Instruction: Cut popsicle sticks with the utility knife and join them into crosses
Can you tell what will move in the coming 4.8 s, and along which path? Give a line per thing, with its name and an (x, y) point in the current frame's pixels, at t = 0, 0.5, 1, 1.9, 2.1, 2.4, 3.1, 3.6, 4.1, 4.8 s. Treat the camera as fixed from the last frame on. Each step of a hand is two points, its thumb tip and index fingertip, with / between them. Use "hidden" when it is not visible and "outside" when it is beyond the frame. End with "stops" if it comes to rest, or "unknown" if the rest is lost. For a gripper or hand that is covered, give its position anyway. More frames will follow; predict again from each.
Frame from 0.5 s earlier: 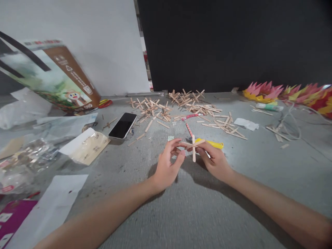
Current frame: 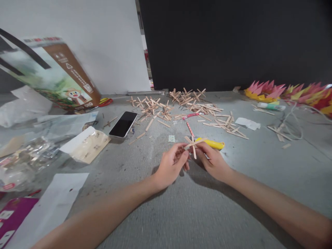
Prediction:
wooden popsicle stick cross: (193, 145) (194, 150) (191, 148) (191, 153) (191, 153) (192, 157) (194, 159) (187, 152) (190, 159) (191, 161)
left hand: (188, 151)/(189, 147) (189, 153)/(189, 153) (196, 157)/(192, 146) (187, 150)/(191, 153) (192, 153)/(191, 153) (194, 159)/(193, 158) (195, 158)/(194, 159) (190, 152)/(189, 153) (193, 157)/(192, 158) (193, 159)/(192, 159)
right hand: (196, 150)/(190, 149) (195, 153)/(189, 154) (194, 152)/(187, 151) (196, 150)/(195, 156) (195, 150)/(195, 157) (196, 153)/(194, 159) (199, 155)/(195, 161) (197, 157)/(192, 150) (192, 164)/(187, 163) (198, 165)/(190, 165)

